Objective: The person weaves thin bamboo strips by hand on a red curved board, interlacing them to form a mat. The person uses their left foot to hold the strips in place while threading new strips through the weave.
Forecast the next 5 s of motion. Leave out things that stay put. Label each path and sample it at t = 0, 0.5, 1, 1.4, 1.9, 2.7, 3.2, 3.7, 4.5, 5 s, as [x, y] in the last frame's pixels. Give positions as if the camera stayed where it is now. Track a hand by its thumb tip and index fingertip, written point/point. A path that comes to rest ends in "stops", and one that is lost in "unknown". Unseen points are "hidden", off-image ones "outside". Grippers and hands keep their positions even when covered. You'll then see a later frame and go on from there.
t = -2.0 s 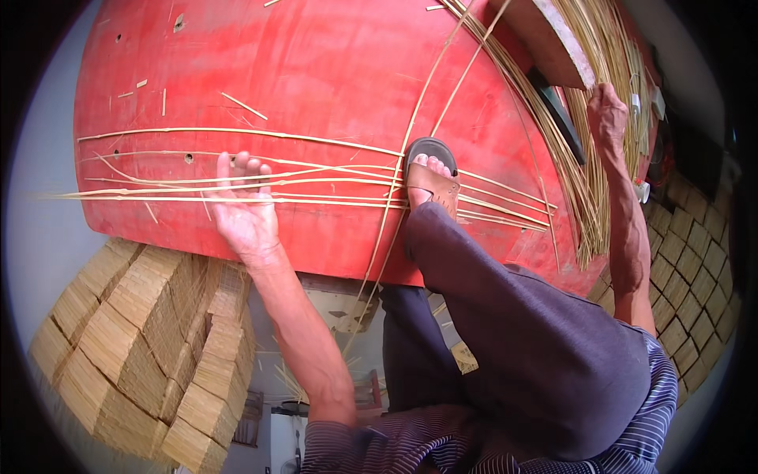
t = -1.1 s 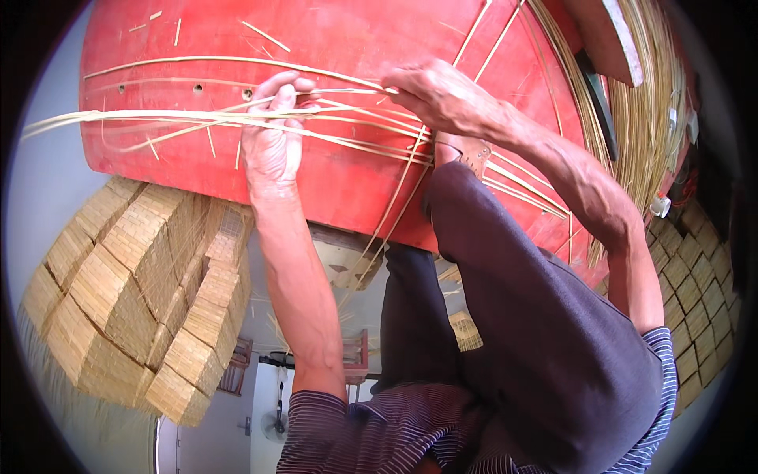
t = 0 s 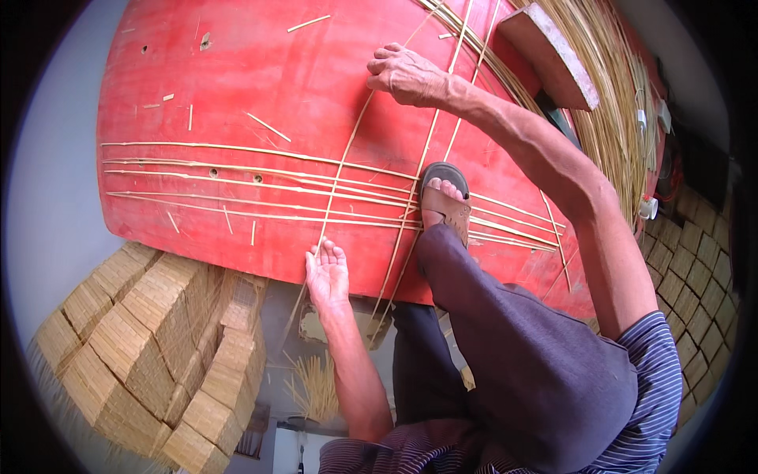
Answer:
thin bamboo strip: [338, 175] [359, 160] [365, 147] [365, 150] [357, 185] [386, 197] [398, 156] stops
left hand: [304, 253]/[312, 247] [319, 258]/[320, 247] [319, 261]/[318, 249] [324, 264]/[327, 254] [341, 241]/[329, 233] [383, 246]/[373, 232] [323, 225]/[315, 216] [343, 229]/[330, 218] [317, 201]/[317, 195] [322, 188]/[321, 175]
right hand: [384, 87]/[384, 87] [394, 96]/[395, 89] [411, 18]/[423, 3] [410, 22]/[421, 3] [375, 135]/[369, 130] [405, 148]/[410, 144] [381, 154]/[376, 146] [386, 159]/[380, 150] [366, 186]/[363, 186] [367, 171]/[366, 159]

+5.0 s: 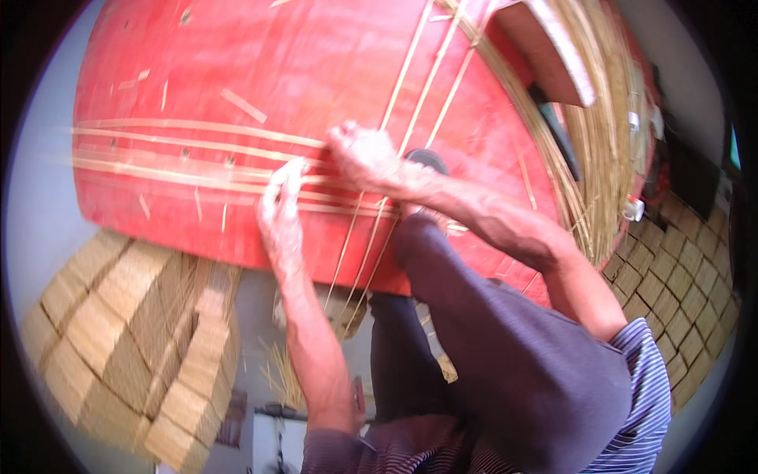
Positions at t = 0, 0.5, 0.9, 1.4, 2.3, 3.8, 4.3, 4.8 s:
bunch of long bamboo strips: [302, 178] [321, 180] [310, 173] [304, 175] [301, 174] [340, 178] [310, 179] [308, 176]
left hand: [293, 173]/[293, 159] [259, 166]/[257, 140] [226, 171]/[218, 139] [218, 178]/[208, 143] [218, 181]/[206, 146] [202, 188]/[207, 153] stops
right hand: [342, 156]/[342, 143] [377, 124]/[375, 118] [515, 87]/[517, 88] [509, 78]/[510, 80] [512, 64]/[513, 68] [527, 121]/[525, 119] [517, 111]/[520, 113] [527, 103]/[526, 103]

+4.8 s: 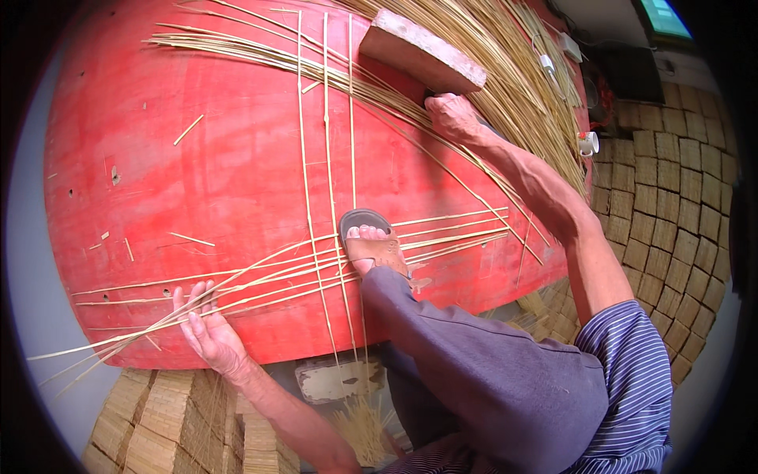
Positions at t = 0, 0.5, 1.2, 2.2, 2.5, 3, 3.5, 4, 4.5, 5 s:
thin bamboo strip: hidden hidden [409, 93] [430, 71] [447, 93] [192, 278] [249, 269] [252, 260] [235, 244] [241, 239]
bunch of long bamboo strips: [267, 277] [266, 277] [266, 277] [244, 289] [253, 279] [245, 280] [250, 277] [241, 287] [243, 287] [253, 278]
left hand: [190, 316]/[178, 287] [189, 316]/[178, 287] [190, 311]/[178, 283] [177, 329]/[180, 287] [175, 316]/[184, 279] [176, 300]/[176, 281] [178, 347]/[181, 327] [173, 347]/[173, 327] [185, 329]/[193, 304] [227, 351]/[228, 331]
right hand: [435, 112]/[435, 112] [433, 107]/[436, 106] [392, 82]/[395, 84] outside outside [222, 234]/[214, 232] [263, 173]/[258, 161] [341, 193]/[339, 189] [293, 184]/[298, 184] [249, 195]/[247, 195]

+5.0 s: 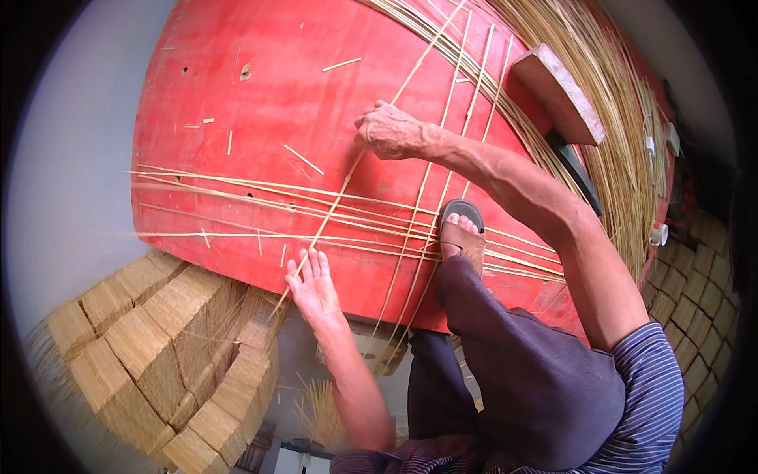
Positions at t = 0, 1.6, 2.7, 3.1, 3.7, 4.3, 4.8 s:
thin bamboo strip: [348, 180] [370, 182] [393, 167] [398, 161] [377, 209] [387, 222] [386, 226]
left hand: [281, 275]/[290, 257] [311, 305]/[319, 287] [334, 298]/[344, 287] [336, 296]/[344, 286] [359, 271]/[352, 264] [385, 273]/[376, 262] [386, 269]/[378, 261]
right hand: [374, 145]/[373, 145] [404, 111]/[407, 105] [407, 121]/[408, 117] [409, 117]/[411, 114] [392, 163]/[394, 160] [409, 173]/[407, 167] [408, 172]/[406, 165]

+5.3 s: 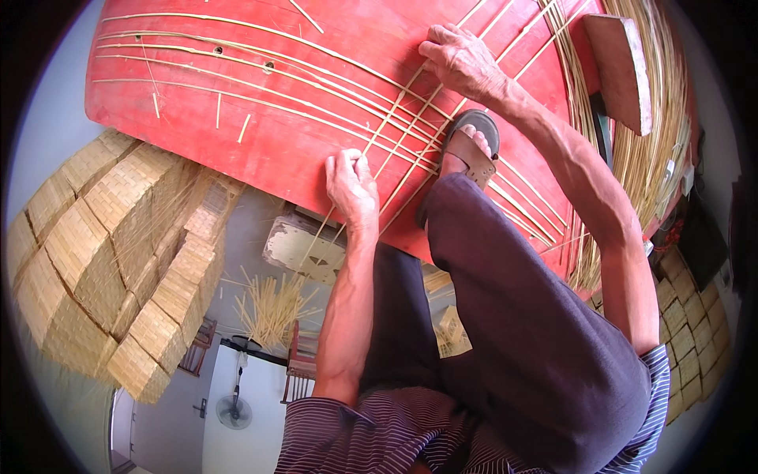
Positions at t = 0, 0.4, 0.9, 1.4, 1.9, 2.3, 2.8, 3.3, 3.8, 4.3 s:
thin bamboo strip: [390, 114] [439, 67] stops
thin bamboo strip: hidden hidden hidden hidden hidden hidden [564, 132] [572, 75] [514, 60] [493, 32]
bunch of long bamboo strips: [340, 98] [340, 98] [311, 102] [337, 108] [348, 101] [335, 99] [335, 95] [332, 102] [328, 96] [323, 83]
left hand: [358, 156]/[351, 151] [300, 124]/[300, 121] [284, 95]/[292, 88] [276, 90]/[290, 76] [238, 72]/[252, 45] [182, 77]/[191, 51] [181, 86]/[184, 60] [168, 91]/[175, 63] [163, 89]/[179, 57] [133, 105]/[177, 53]
right hand: [426, 62]/[430, 54] [372, 101]/[372, 92] [367, 99]/[367, 87] [371, 96]/[369, 90] [461, 89]/[463, 84] [564, 132]/[567, 131] [572, 132]/[573, 133] [588, 71]/[585, 70] [589, 104]/[590, 104] [577, 142]/[583, 148]

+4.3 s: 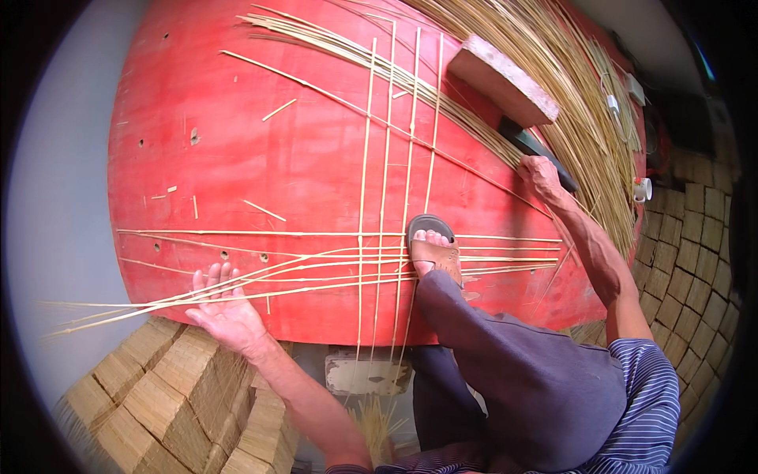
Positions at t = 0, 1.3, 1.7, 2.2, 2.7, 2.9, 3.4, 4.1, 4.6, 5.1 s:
thin bamboo strip: [403, 133] [258, 235] [290, 220] [319, 231] [325, 236] [321, 250] [332, 249] [344, 246] [342, 249] [339, 253]
left hand: [185, 310]/[198, 270] [211, 279]/[211, 260] [268, 297]/[272, 287] [307, 300]/[309, 294] [325, 294]/[333, 294] [323, 294]/[311, 290] [341, 287]/[327, 282] [353, 283]/[348, 281] [347, 289]/[339, 284] [320, 282]/[313, 278]
right hand: [519, 168]/[527, 168] [305, 204]/[299, 198] [311, 175]/[311, 172] [323, 184]/[320, 167] [327, 180]/[319, 161] [327, 177]/[320, 164] [335, 199]/[330, 195] [347, 202]/[342, 201] [348, 210]/[340, 205] [413, 222]/[417, 221]

